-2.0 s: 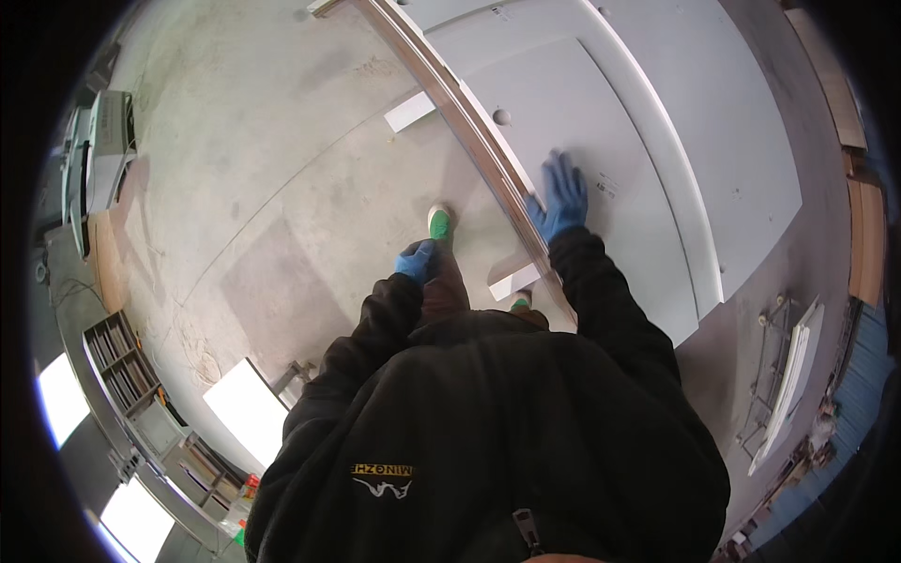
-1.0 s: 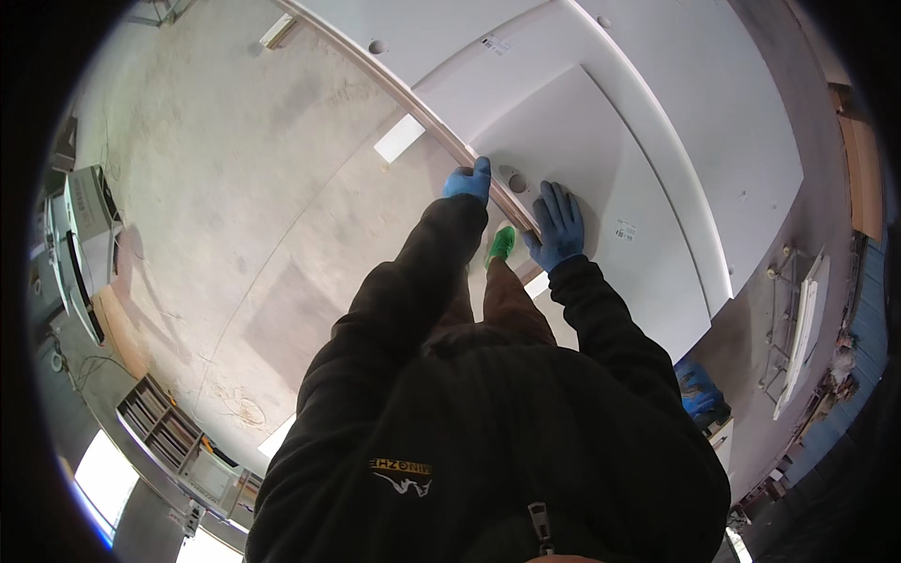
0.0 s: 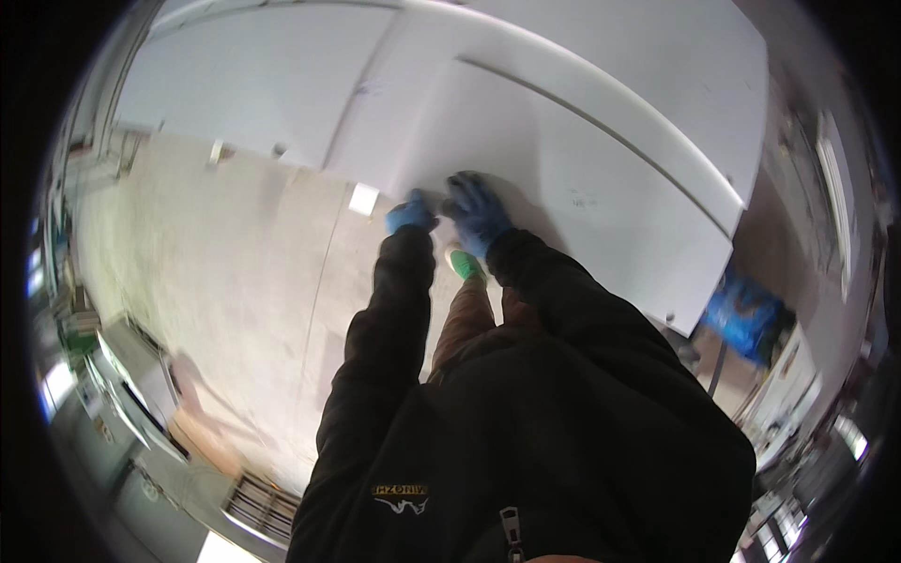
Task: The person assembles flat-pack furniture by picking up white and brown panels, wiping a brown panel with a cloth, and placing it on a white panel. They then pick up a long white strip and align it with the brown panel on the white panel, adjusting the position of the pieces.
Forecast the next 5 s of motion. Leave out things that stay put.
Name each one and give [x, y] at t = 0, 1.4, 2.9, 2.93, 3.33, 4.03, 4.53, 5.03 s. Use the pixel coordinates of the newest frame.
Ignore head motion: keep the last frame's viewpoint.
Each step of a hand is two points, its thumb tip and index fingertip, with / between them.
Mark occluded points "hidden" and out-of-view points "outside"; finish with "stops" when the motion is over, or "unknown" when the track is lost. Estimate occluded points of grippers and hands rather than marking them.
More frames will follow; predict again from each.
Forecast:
white panel with two round holes and a label: [566, 211] [600, 215] [653, 240] [652, 241] [660, 254] [639, 233] stops
left hand: [436, 220]/[415, 197] [425, 181]/[427, 182] [633, 298]/[660, 277] [635, 298]/[663, 277] [638, 344]/[671, 328] [626, 347]/[648, 334] [635, 369]/[663, 351] [641, 365]/[675, 351]
right hand: [453, 221]/[446, 206] [664, 306]/[642, 307] [679, 317]/[678, 315] [679, 317]/[678, 315] [671, 331]/[666, 323] [613, 357]/[605, 354] [625, 338]/[619, 329] [686, 412]/[694, 383]

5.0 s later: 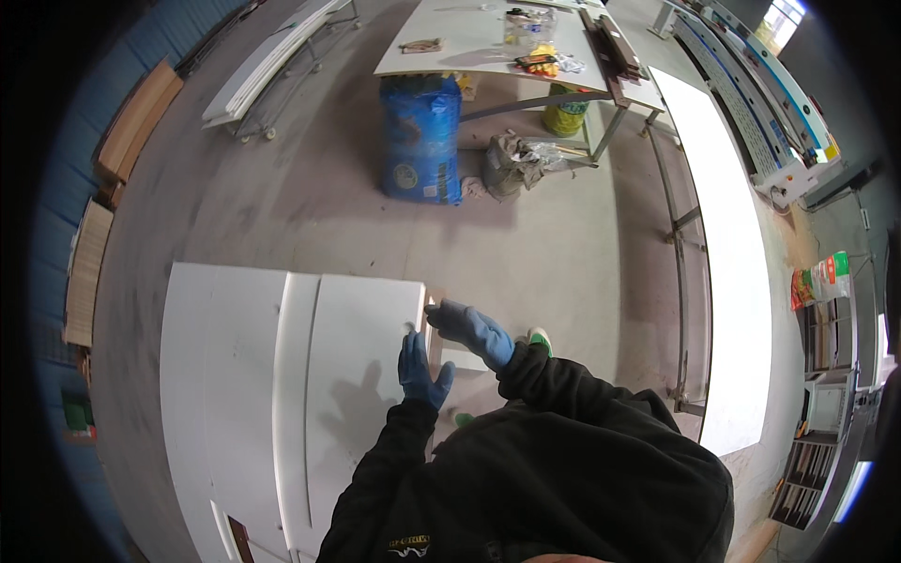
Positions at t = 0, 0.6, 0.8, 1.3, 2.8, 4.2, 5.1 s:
left hand: [453, 363]/[422, 335] [505, 297]/[484, 291] [490, 294]/[470, 291] [424, 274]/[391, 279] [295, 222]/[283, 235] [297, 75]/[297, 79] [350, 23]/[347, 24]
right hand: [465, 308]/[437, 304] [582, 237]/[573, 244] [560, 231]/[553, 236] [486, 196]/[479, 198] [320, 177]/[322, 179] [337, 60]/[341, 67] outside

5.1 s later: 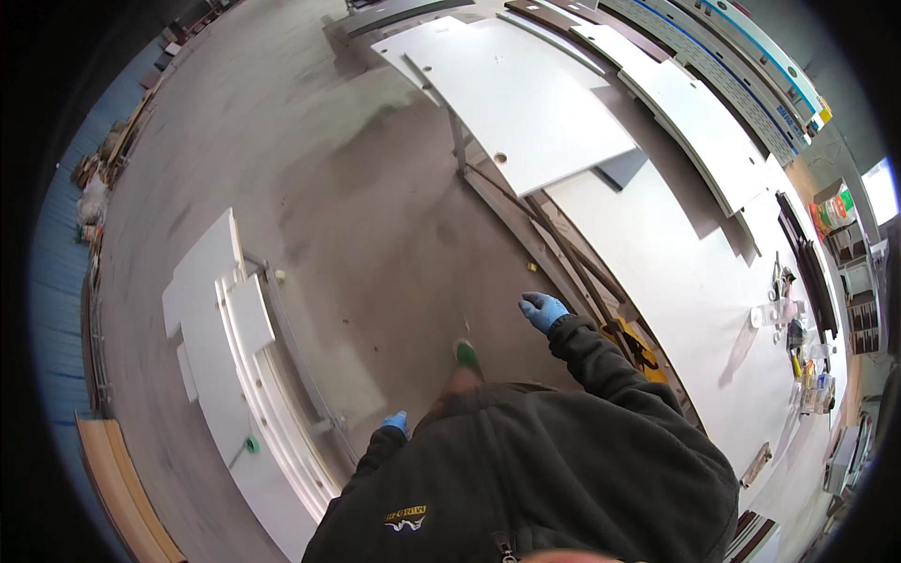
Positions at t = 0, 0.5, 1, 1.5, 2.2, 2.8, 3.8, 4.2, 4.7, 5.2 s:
plain long brown panel: hidden hidden hidden [556, 13] [556, 13] [556, 13] [560, 19] [561, 22] [547, 20] [541, 25]
left hand: [404, 407]/[404, 417] [409, 206]/[408, 211] [415, 109]/[423, 122] [440, 90]/[443, 109] [423, 45]/[427, 49] [439, 31]/[446, 29] [520, 19]/[544, 11] [516, 19]/[539, 13] [492, 22]/[515, 15] [508, 20]/[507, 26]
right hand: [521, 304]/[525, 296] [539, 207]/[520, 214] [569, 223]/[560, 241] [512, 114]/[532, 108] [478, 65]/[493, 61] [447, 49]/[461, 47] [447, 34]/[452, 39] [446, 36]/[453, 37] [445, 35]/[452, 36] [498, 24]/[496, 36]

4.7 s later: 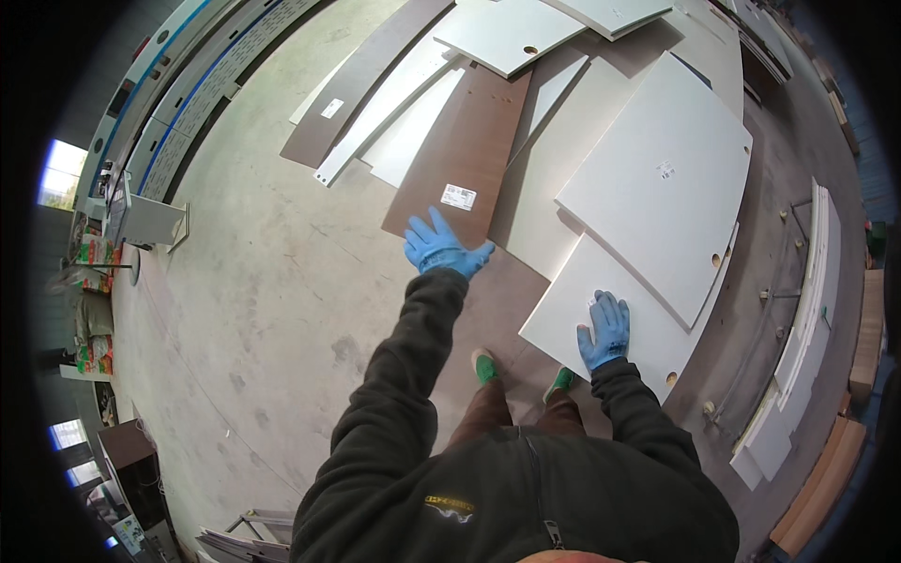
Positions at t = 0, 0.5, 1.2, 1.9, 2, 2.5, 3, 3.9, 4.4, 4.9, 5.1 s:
long brown panel with drilled holes and a label: [483, 134] [485, 143] [490, 175] [481, 214] [477, 228] [463, 299] [573, 300] [747, 425] [778, 380] [820, 317] [835, 303]
plain long brown panel: [442, 137] [444, 158] stops
left hand: [488, 249]/[430, 209] [418, 238]/[414, 246] [428, 237]/[441, 250] [438, 282]/[431, 298] [432, 299]/[429, 314] [403, 401]/[404, 412] [470, 385]/[469, 376] [724, 443]/[700, 449] [763, 383]/[744, 391] [814, 310]/[802, 318] [846, 304]/[840, 287]
right hand: [585, 328]/[595, 307] [479, 240]/[497, 244] [473, 290]/[471, 299] [477, 286]/[473, 290] [473, 303]/[469, 307] [488, 265]/[486, 279] [603, 319]/[591, 314] [812, 424]/[823, 418] [831, 345]/[835, 339] [854, 319]/[846, 303] [865, 309]/[859, 293]

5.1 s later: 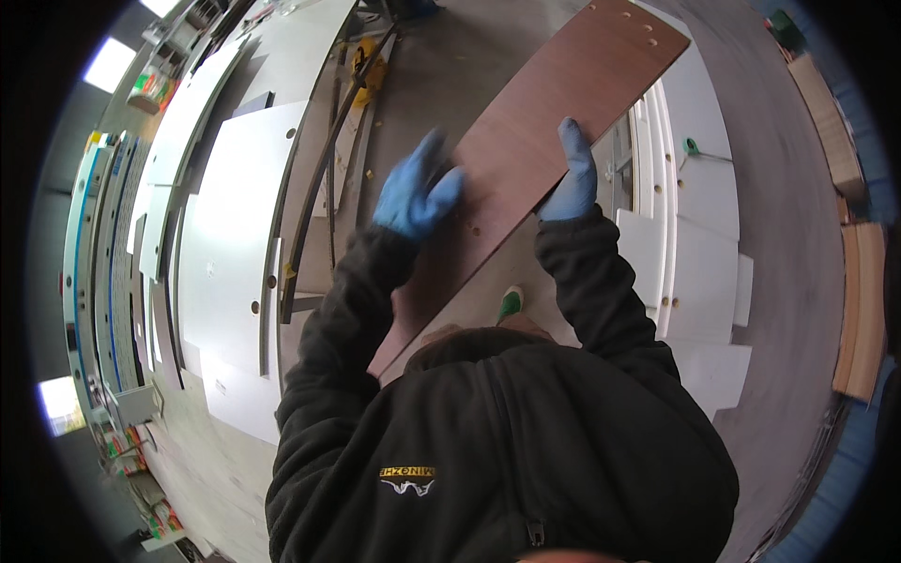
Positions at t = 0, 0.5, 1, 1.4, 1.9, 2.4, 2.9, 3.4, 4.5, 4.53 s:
long brown panel with drilled holes and a label: [507, 176] [565, 65] outside outside outside outside outside outside outside outside
left hand: [461, 179]/[439, 160] [430, 301]/[416, 290] [436, 63]/[404, 38] [473, 26]/[450, 5] outside outside outside outside outside outside
right hand: [569, 122]/[541, 106] [620, 14]/[608, 11] outside outside outside outside outside outside outside outside

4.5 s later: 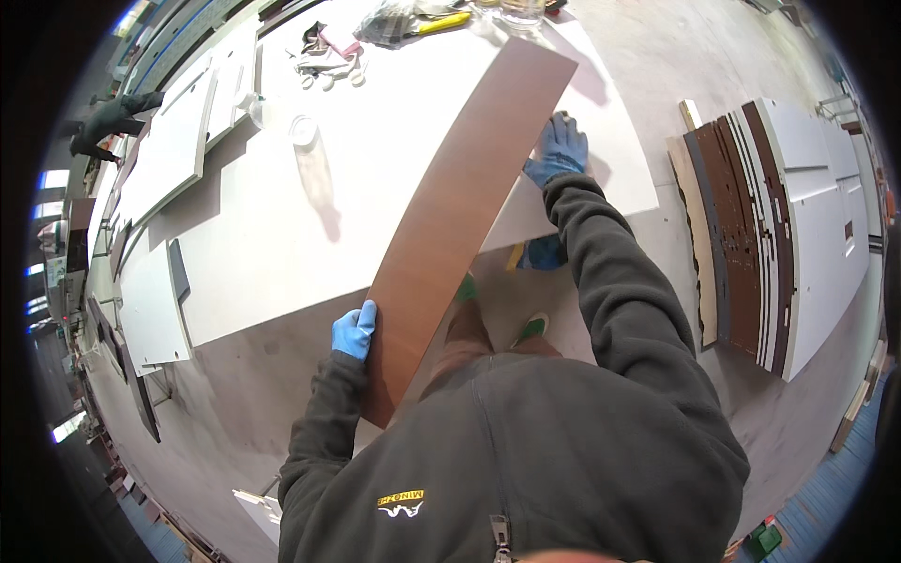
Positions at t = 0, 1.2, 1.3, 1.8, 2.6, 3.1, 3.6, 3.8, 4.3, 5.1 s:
long brown panel with drilled holes and a label: [450, 222] [501, 242] [505, 231] [499, 238] [490, 254] [474, 231] [480, 208] [488, 204] [487, 214] [488, 217]
beige wiping cloth: [555, 124] [525, 145] [491, 204] [566, 134] [585, 102] [386, 281] [393, 266] [429, 221] [603, 92] [529, 131]
left hand: [373, 304]/[371, 328] [411, 297]/[395, 315] [409, 298]/[393, 315] [404, 300]/[391, 317] [348, 350]/[361, 349] [334, 322]/[365, 308] [337, 287]/[365, 276] [337, 291]/[360, 286] [332, 296]/[352, 296] [330, 298]/[352, 291]
right hand: [530, 155]/[547, 125] [506, 162]/[510, 134] [478, 213]/[475, 184] [541, 146]/[550, 125] [573, 116]/[584, 92] [385, 299]/[370, 277] [393, 274]/[388, 256] [417, 237]/[415, 220] [587, 106]/[599, 84] [507, 150]/[515, 126]

